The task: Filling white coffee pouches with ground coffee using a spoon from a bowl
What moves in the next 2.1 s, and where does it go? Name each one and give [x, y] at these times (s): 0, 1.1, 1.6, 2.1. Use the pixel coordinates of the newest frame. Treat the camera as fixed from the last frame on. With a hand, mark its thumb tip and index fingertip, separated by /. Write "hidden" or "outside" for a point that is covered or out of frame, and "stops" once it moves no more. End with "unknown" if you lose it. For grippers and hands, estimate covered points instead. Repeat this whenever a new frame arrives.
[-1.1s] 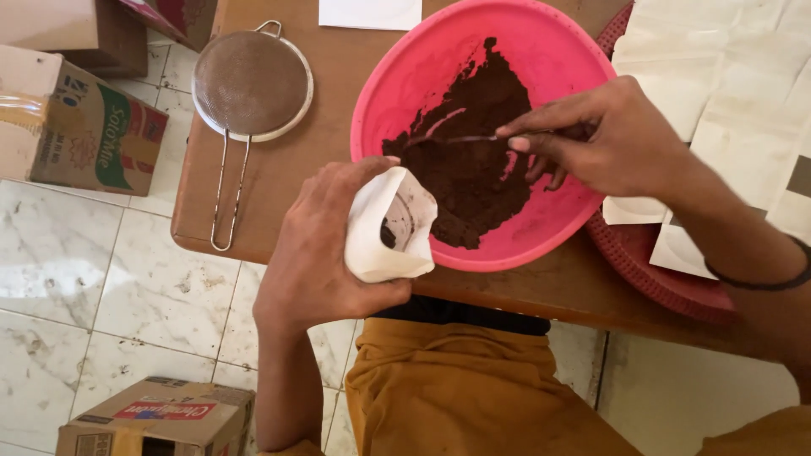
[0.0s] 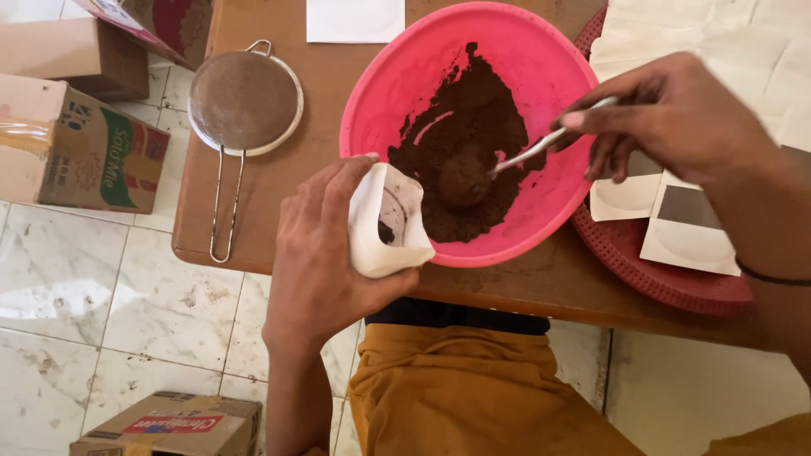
white coffee pouch: [388, 223] [413, 202] [417, 198] [388, 210]
metal spoon: [526, 155] [544, 128] [524, 131] [456, 211]
left hand: [415, 266]/[373, 164] [456, 240]/[398, 139] [458, 236]/[402, 136] [446, 232]/[328, 165]
right hand: [565, 126]/[558, 123] [608, 70]/[598, 67] [559, 77]/[557, 79] [533, 238]/[493, 197]

